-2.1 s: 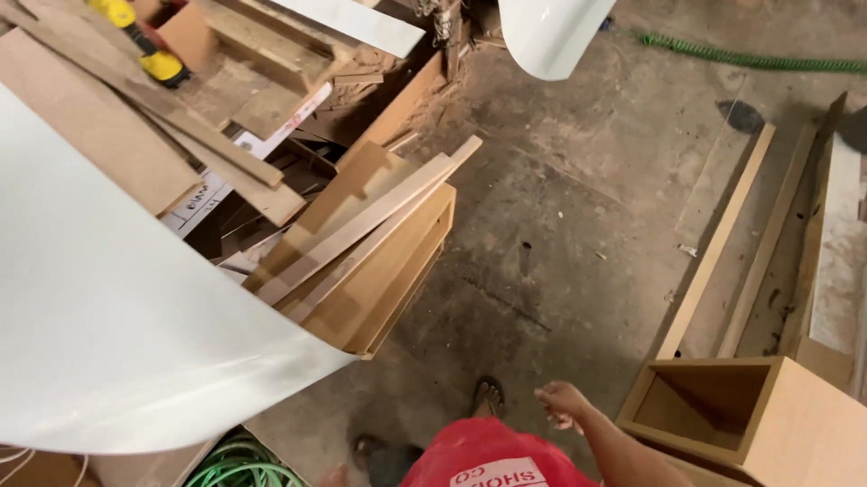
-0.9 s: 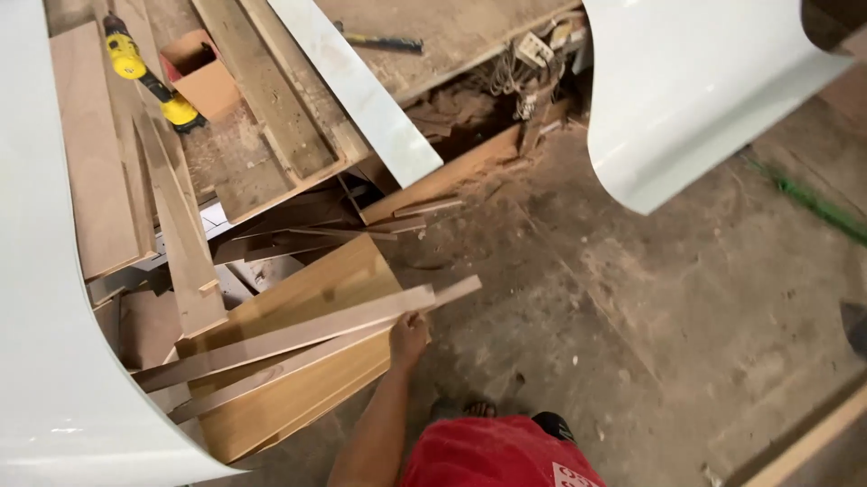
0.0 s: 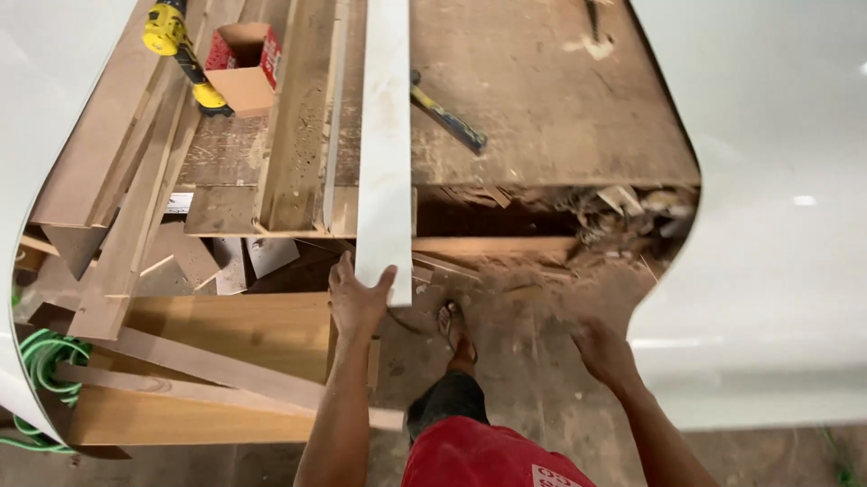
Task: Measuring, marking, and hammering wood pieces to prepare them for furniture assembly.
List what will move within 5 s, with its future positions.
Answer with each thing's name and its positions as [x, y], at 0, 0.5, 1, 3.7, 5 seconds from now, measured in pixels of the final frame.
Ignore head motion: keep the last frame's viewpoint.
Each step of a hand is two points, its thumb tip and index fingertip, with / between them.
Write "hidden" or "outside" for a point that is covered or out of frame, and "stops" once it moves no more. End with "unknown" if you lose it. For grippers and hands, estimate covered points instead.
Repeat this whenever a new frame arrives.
claw hammer with yellow and black handle: [442, 114] [436, 96] [487, 89] hidden [603, 69]
long white laminated strip: [386, 135] [384, 88] [380, 96] [435, 68] [435, 68]
left hand: [395, 267]/[346, 254] [417, 228]/[368, 205] [410, 254]/[360, 235] [271, 54]/[259, 50] [582, 60]/[567, 55]
right hand: [573, 326]/[581, 320] [454, 137]/[468, 115] [513, 113]/[525, 116] unknown

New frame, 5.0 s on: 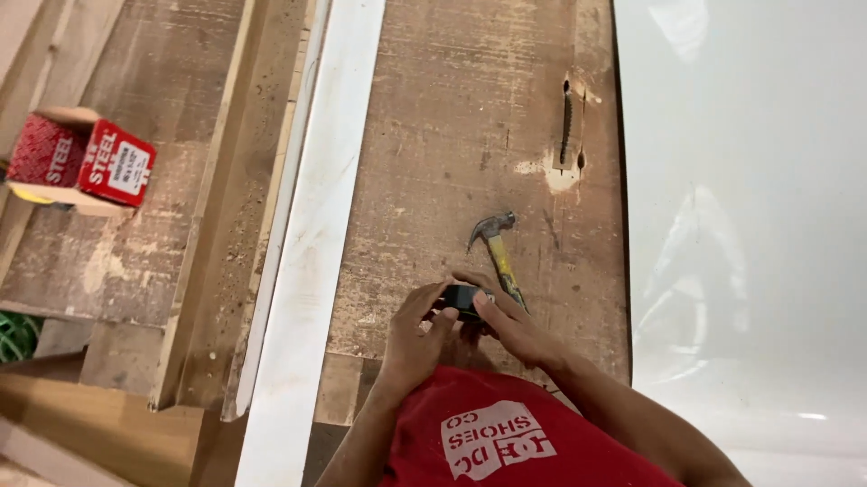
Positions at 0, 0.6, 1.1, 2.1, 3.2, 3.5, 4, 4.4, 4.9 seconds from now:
black and green tape measure: [461, 302] [498, 320] [487, 318] [743, 226] [712, 143] [710, 145] [711, 145] stops
long white laminated strip: [320, 203] [320, 203] [320, 203] [320, 203] [329, 168] [329, 169] [326, 170] [330, 169] [329, 211]
long wooden saw fence: [251, 183] [251, 183] [251, 183] [251, 183] [266, 143] [272, 144] [278, 143] [285, 146] [186, 275]
left hand: [454, 308]/[447, 280] [481, 317]/[475, 299] [485, 315]/[479, 288] [286, 267]/[228, 271] [281, 273]/[240, 284] [281, 270]/[243, 286] [283, 271]/[249, 276] stops
right hand: [479, 294]/[449, 278] [487, 338]/[481, 304] [473, 355]/[480, 297] [727, 238]/[721, 226] [705, 152]/[696, 136] [703, 154]/[695, 137] [702, 153]/[697, 135] [710, 153]/[703, 136] [713, 155]/[706, 142]

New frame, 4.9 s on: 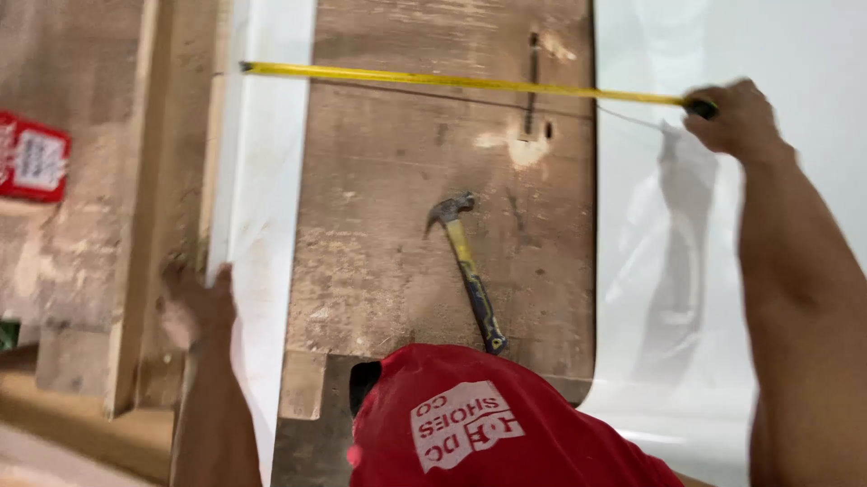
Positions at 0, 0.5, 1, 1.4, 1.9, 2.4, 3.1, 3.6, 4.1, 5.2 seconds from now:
claw hammer with yellow and black handle: [469, 271] [469, 271] [469, 271] [465, 256] [213, 274] [189, 266] [181, 58] [210, 67] [173, 106] [148, 168]
black and green tape measure: [699, 107] [640, 212] [493, 274] [489, 269] [489, 269] [489, 269] [489, 269] [489, 269] hidden [240, 338]
left hand: [226, 266]/[190, 270] [220, 268]/[179, 265] [217, 294]/[175, 277] [211, 316]/[162, 305] [212, 316]/[166, 306] [212, 316]/[171, 305] [209, 308]/[167, 304] [214, 305]/[170, 301] [219, 310]/[163, 303] [190, 334]/[215, 312]
right hand: [693, 119]/[687, 103] [628, 224]/[633, 184] [464, 288]/[498, 263] [464, 313]/[488, 288] [241, 309]/[222, 276] [225, 295]/[197, 270] [221, 102]/[191, 66] [247, 100]/[218, 66] [195, 173]/[177, 124] [231, 412]/[220, 357]

